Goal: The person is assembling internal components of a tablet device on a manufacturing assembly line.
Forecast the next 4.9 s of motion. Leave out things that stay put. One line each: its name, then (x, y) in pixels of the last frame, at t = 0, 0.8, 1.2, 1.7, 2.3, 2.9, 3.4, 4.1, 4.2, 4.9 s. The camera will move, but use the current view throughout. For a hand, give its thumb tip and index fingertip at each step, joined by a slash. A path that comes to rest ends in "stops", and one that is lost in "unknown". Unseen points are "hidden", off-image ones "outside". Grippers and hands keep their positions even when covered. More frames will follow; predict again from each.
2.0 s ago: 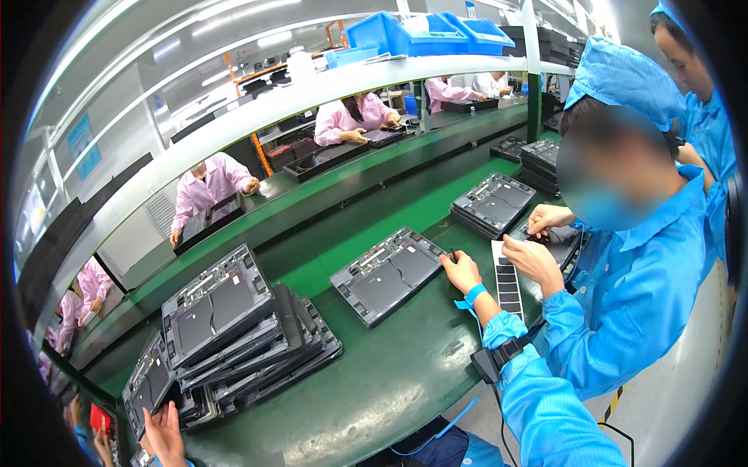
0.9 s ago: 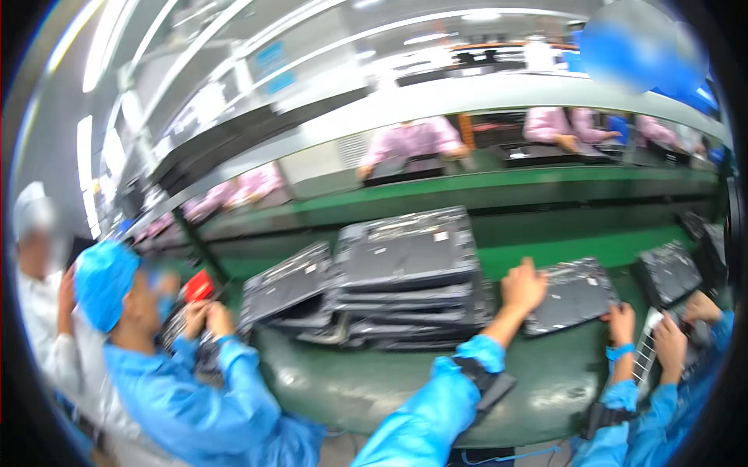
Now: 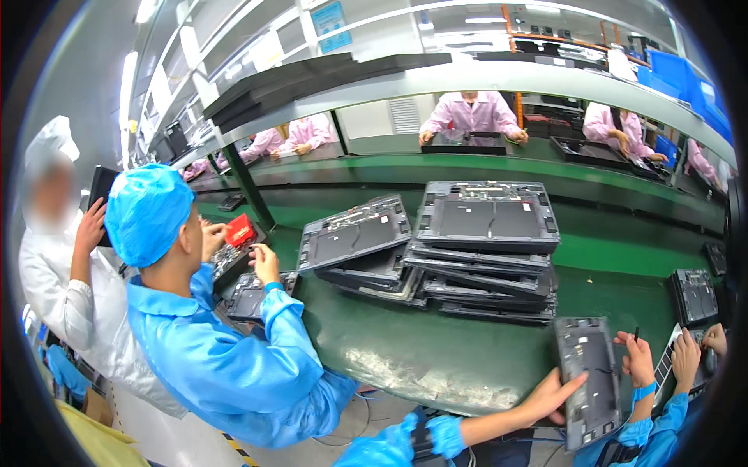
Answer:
open gray tablet chassis: (588, 379) (521, 377) stops
black plastic pry tool: (636, 336) (608, 373) (586, 375) (532, 382) (514, 402) (510, 392) (518, 377) (517, 383) stops
left hand: (585, 371)/(577, 369) (490, 452)/(500, 442) (479, 391)/(482, 383) (497, 375)/(506, 370) (484, 399)/(485, 393) (484, 397)/(489, 390) (483, 388)/(492, 377) (450, 403)/(463, 398) (452, 401)/(463, 396) (445, 403)/(462, 397)
right hand: (630, 334)/(618, 339) (606, 363)/(595, 362) (578, 373)/(571, 372) (521, 385)/(517, 380) (503, 404)/(502, 396) (499, 397)/(502, 389) (508, 382)/(506, 387) (507, 388)/(507, 389) stops

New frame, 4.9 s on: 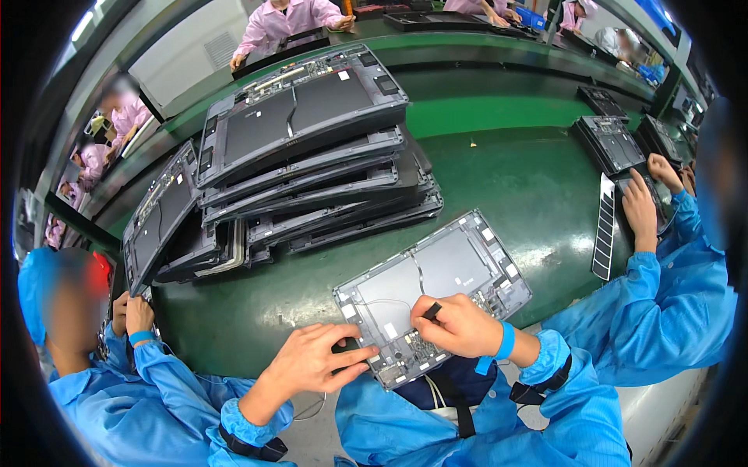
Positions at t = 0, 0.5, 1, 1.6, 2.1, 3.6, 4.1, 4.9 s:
open gray tablet chassis: (431, 297) (432, 291) (446, 277) (453, 266) (425, 284) (432, 300) (427, 300) (425, 298)
black plastic pry tool: (429, 314) (421, 302) (410, 295) hidden hidden (380, 258) (375, 273) (380, 278)
left hand: (360, 365)/(374, 352) (359, 357)/(368, 346) (356, 344)/(363, 335) (353, 336)/(349, 328) (343, 339)/(334, 323) (349, 310)/(356, 298) stops
right hand: (417, 325)/(418, 322) (410, 328)/(416, 320) (401, 314)/(401, 312) (397, 313)/(400, 314) (385, 319)/(389, 311) (369, 277)/(361, 273) (365, 291)/(361, 287) (370, 296)/(373, 292)

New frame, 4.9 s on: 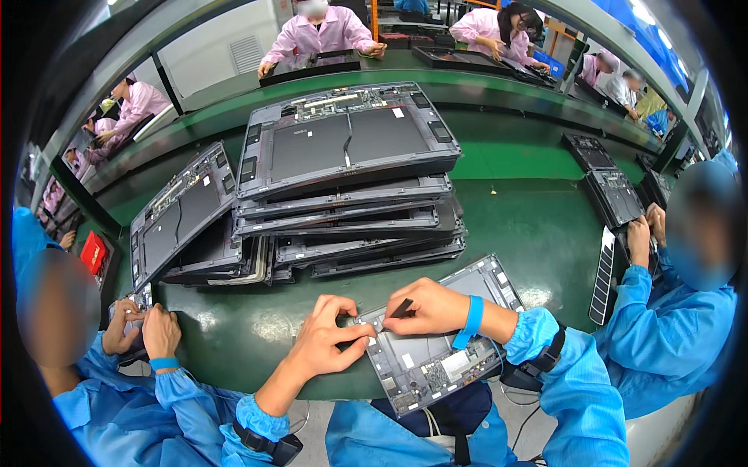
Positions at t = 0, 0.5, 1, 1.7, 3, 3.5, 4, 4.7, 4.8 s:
black plastic pry tool: (399, 311) (403, 310) (417, 334) (416, 362) (433, 362) (429, 376) (444, 375) (458, 373) (458, 373)
left hand: (364, 342)/(371, 333) (364, 342)/(372, 332) (364, 340)/(373, 332) (369, 338)/(375, 328) (382, 376)/(402, 353) (381, 376)/(403, 352) (384, 384)/(401, 364) (382, 388)/(401, 372) (382, 387)/(401, 371)
right hand: (388, 327)/(390, 323) (391, 325)/(392, 322) (397, 333)/(406, 333) (399, 355)/(410, 356) (412, 366)/(417, 366) (410, 374)/(418, 372) (425, 375)/(430, 374) (439, 370)/(448, 369) (439, 370)/(449, 369)

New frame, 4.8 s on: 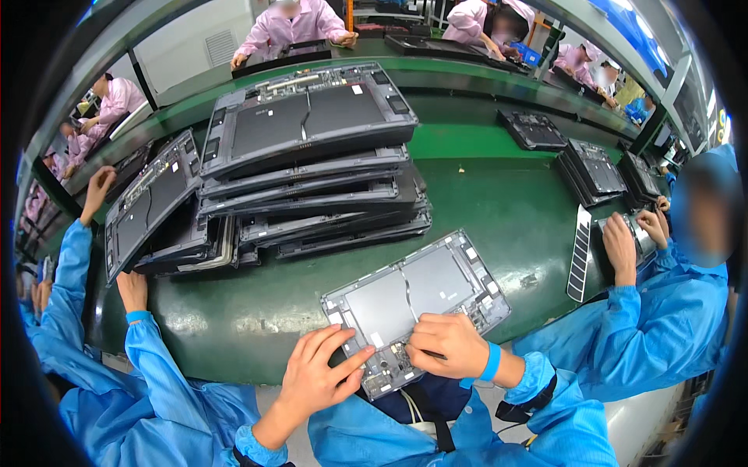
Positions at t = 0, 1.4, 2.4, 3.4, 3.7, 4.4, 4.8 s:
open gray tablet chassis: (415, 311) (413, 312) (394, 307) (414, 342) (337, 327) (61, 211) (261, 125)
black plastic pry tool: (430, 353) (413, 327) (509, 282) (519, 282) (491, 276) (497, 291) hidden
left hand: (354, 370)/(371, 353) (354, 364)/(365, 353) (347, 362)/(308, 323) (386, 336)/(382, 315) (238, 329)/(238, 297) (131, 242)/(139, 233) (145, 249)/(146, 249)
right hand: (410, 350)/(420, 349) (400, 334)/(406, 338) (492, 268)/(485, 288) (502, 266)/(480, 268) (511, 267)/(487, 264) (484, 279)/(465, 288) (475, 278)/(467, 252)

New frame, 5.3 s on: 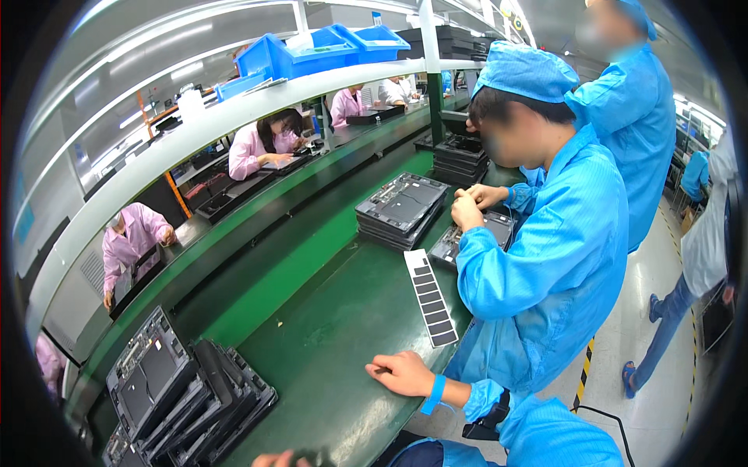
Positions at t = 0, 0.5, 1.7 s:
left hand: (301, 460)/(286, 450) (327, 419)/(312, 402) (334, 429)/(322, 410)
right hand: (370, 370)/(376, 372) (327, 394)/(326, 392) (275, 387)/(278, 385)

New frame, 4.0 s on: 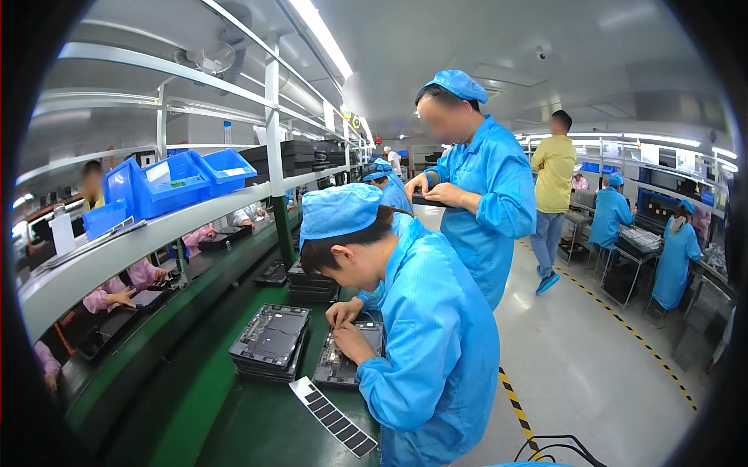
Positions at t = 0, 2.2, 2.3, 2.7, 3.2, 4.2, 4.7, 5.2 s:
open gray tablet chassis: (348, 354) (348, 354) (348, 354) (348, 354) (348, 354) (237, 452) outside outside
right hand: outside (334, 364)/(334, 360) (346, 376)/(343, 375) (263, 451)/(257, 447) outside (282, 423)/(271, 410) (317, 444)/(304, 440) outside

